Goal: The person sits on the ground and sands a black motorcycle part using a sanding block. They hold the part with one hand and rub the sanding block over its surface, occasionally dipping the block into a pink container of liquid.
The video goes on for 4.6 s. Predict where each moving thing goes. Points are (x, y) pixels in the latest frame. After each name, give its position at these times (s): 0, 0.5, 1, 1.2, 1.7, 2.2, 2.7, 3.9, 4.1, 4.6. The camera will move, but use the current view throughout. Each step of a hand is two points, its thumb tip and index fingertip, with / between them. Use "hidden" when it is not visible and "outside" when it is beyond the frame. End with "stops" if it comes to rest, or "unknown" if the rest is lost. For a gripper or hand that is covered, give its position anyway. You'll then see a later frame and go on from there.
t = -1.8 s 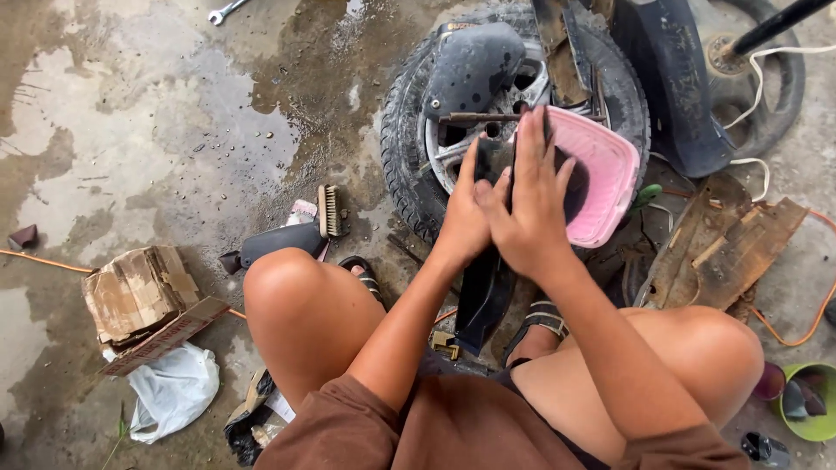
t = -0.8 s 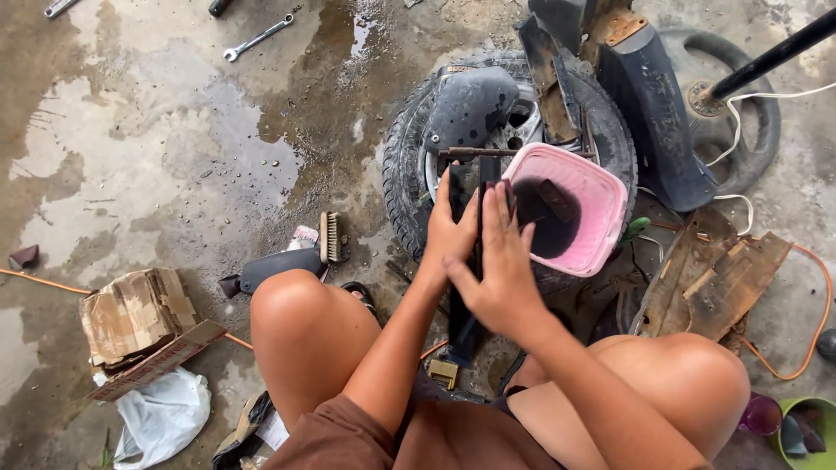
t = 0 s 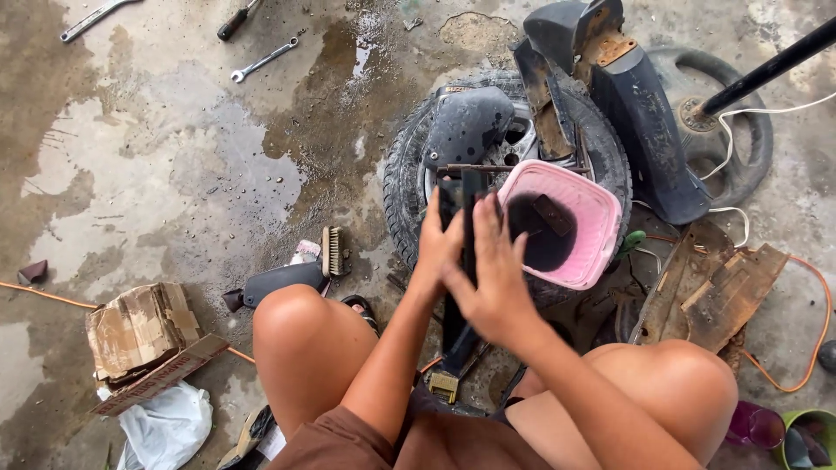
long black motorcycle part: (462, 268) (464, 286) (469, 289) (471, 297) (463, 275) (472, 287) (481, 295) (464, 269) (456, 261) (467, 260)
reddish-brown sanding block: (496, 210) (509, 198) (522, 186) (515, 195) (499, 219) (511, 204) (525, 187) hidden hidden (529, 185)
left hand: (469, 208)/(451, 178) (474, 222)/(458, 190) (487, 227)/(470, 184) (497, 237)/(471, 195) (480, 214)/(450, 176) (495, 224)/(464, 188) (510, 231)/(485, 192) (437, 192)/(487, 221) (425, 191)/(476, 214) (426, 197)/(449, 194)
right hand: (444, 268)/(475, 202) (460, 247)/(489, 185) (469, 239)/(502, 177) (478, 238)/(509, 181) (447, 282)/(478, 213) (466, 262)/(492, 201) (474, 235)/(505, 174) (520, 241)/(525, 230) (533, 250)/(540, 228) (532, 210)/(532, 166)

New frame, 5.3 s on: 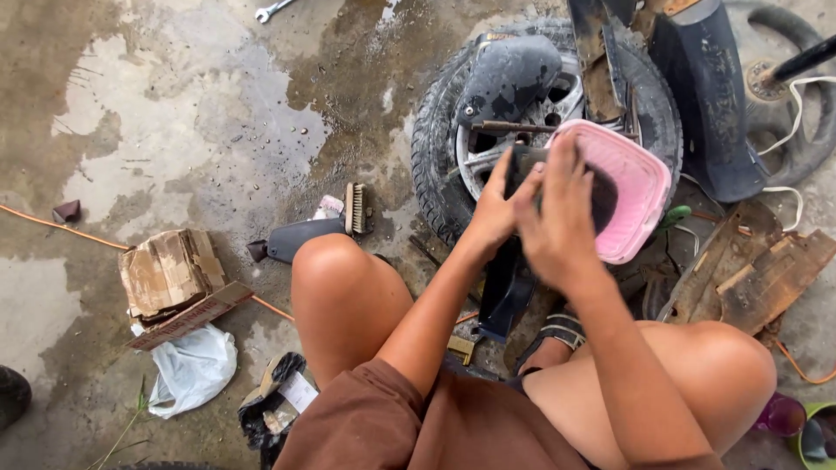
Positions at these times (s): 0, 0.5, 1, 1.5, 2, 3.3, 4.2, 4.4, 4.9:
reddish-brown sanding block: hidden hidden hidden hidden hidden (550, 172) (602, 177) (561, 200) (579, 197)
left hand: (536, 169)/(513, 147) (540, 175)/(509, 137) (545, 175)/(513, 137) (534, 174)/(507, 142) (531, 171)/(501, 141) (518, 172)/(490, 145) (518, 179)/(520, 170) (517, 170)/(521, 154) (532, 172)/(537, 161)
right hand: (512, 191)/(552, 133) (514, 176)/(556, 122) (529, 177)/(573, 124) (527, 176)/(563, 124) (489, 204)/(539, 134) (469, 225)/(530, 157) (584, 186)/(598, 139) (554, 208)/(557, 165) (564, 196)/(571, 174)

